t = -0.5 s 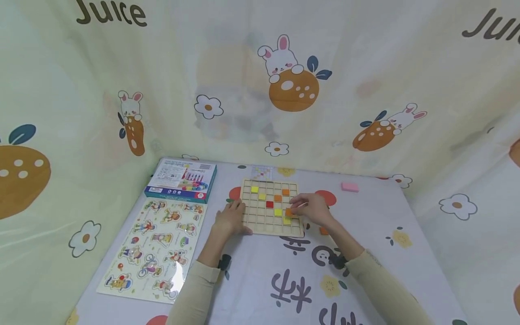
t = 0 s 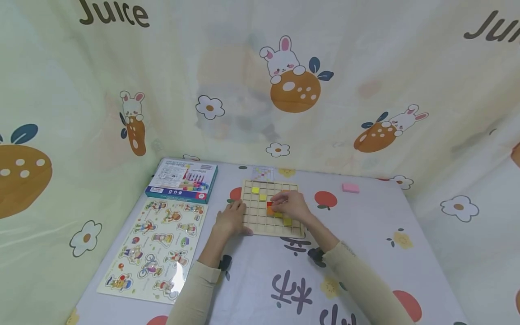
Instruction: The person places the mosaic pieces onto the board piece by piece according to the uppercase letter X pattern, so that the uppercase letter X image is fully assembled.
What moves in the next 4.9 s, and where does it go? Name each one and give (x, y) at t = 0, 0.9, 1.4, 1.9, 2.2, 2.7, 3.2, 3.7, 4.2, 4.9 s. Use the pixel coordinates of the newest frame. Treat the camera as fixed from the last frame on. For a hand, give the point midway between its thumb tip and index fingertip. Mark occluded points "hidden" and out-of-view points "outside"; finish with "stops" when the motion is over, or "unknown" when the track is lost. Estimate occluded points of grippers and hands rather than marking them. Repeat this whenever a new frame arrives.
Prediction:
orange square mosaic tile: (325, 232) (325, 232) (325, 232) (325, 232) (325, 230) (326, 230) (317, 223) (300, 217) (283, 213) (260, 218)
right hand: (279, 203) (273, 206) (288, 207) (319, 217) (331, 227) (335, 224) (326, 216) (309, 211) (292, 207) (269, 211)

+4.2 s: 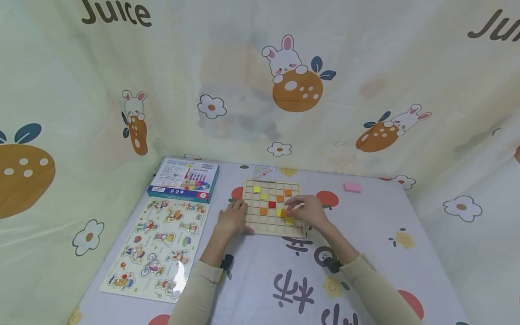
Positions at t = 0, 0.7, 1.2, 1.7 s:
orange square mosaic tile: (284, 213) (262, 218) (254, 218) (253, 218)
right hand: (294, 207) (271, 210) (264, 211) (265, 212)

